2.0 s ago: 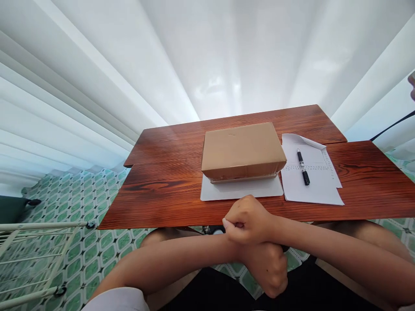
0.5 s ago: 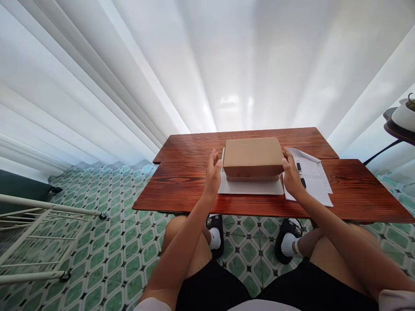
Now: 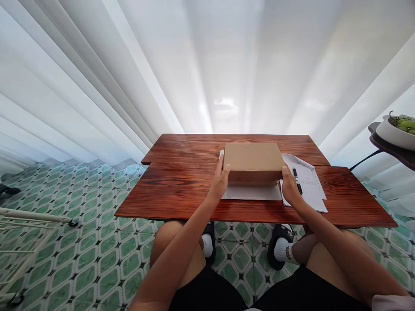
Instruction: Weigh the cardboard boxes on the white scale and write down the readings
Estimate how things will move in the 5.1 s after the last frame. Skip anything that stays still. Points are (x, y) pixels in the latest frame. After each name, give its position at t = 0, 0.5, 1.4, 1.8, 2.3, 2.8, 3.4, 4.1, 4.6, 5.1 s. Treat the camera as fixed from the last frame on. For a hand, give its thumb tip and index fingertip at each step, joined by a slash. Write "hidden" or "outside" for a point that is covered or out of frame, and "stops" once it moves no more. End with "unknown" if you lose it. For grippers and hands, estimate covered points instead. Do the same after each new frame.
brown cardboard box: (254, 162) (254, 162) (232, 157) (205, 154) (188, 160) (187, 164) (186, 165) (181, 166) stops
left hand: (228, 164)/(223, 153) (226, 164)/(222, 155) (202, 163)/(200, 153) (173, 162)/(174, 153) (151, 168)/(152, 161) (153, 172)/(152, 164) (154, 174)/(147, 165) (164, 173)/(166, 160) (254, 174)/(267, 170) (315, 215)/(318, 214)
right hand: (284, 166)/(276, 157) (284, 165)/(275, 157) (257, 160)/(253, 151) (228, 153)/(225, 145) (205, 156)/(204, 149) (203, 160)/(201, 152) (203, 162)/(205, 152) (248, 158)/(241, 155) (301, 161)/(298, 166) (294, 175)/(297, 176)

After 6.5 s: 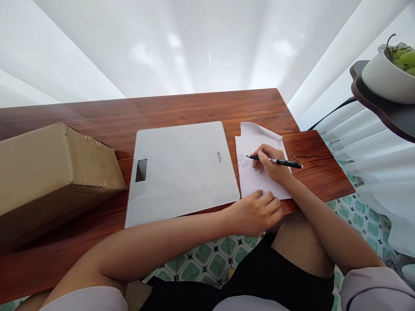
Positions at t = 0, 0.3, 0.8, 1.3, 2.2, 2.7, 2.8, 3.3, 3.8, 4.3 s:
black and silver pen: (276, 162) (280, 159) (277, 159) (278, 159) (277, 158) (277, 158) (285, 159) (268, 162) (258, 167) (258, 167)
left hand: (270, 218)/(274, 211) (270, 218)/(273, 211) (269, 217)/(273, 211) (270, 217)/(272, 211) (269, 216)/(273, 211) (269, 217)/(272, 211) (269, 217)/(273, 210) (270, 216)/(273, 211) (274, 215)/(274, 209) (278, 225)/(278, 217)
right hand: (255, 152)/(256, 158) (252, 155)/(258, 163) (250, 156)/(260, 165) (251, 157)/(260, 166) (251, 157)/(260, 167) (251, 156)/(261, 167) (256, 152)/(264, 163) (266, 148)/(259, 143) (260, 152)/(248, 147) (259, 149)/(247, 145)

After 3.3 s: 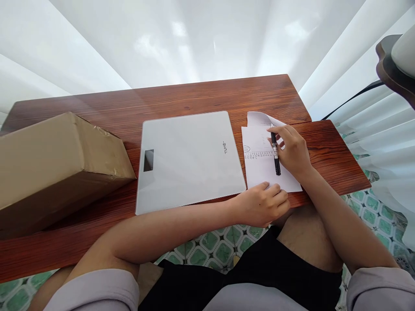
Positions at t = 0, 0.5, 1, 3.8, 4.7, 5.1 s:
brown cardboard box: (62, 171) (62, 171) (62, 171) (38, 179) outside outside
black and silver pen: (276, 153) (265, 159) stops
left hand: (276, 208)/(279, 203) (280, 208)/(281, 201) (285, 218)/(286, 210) unknown
right hand: (274, 139)/(266, 133) (268, 143)/(255, 138) (266, 140)/(254, 136) (84, 159)/(93, 138) (74, 163)/(77, 131) (76, 164)/(82, 115)

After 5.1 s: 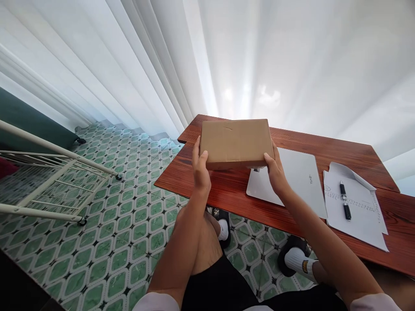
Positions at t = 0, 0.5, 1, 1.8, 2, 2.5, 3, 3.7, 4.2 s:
brown cardboard box: (235, 143) (277, 145) (304, 155) (303, 161) stops
left hand: (206, 151)/(201, 136) (245, 152)/(244, 133) unknown
right hand: (266, 153)/(269, 135) (312, 164)/(315, 143) (348, 174)/(344, 154) (340, 178)/(337, 161) (340, 178)/(337, 162) (341, 179)/(336, 162) (341, 179)/(336, 163) (341, 195)/(329, 206) (236, 209)/(226, 212)

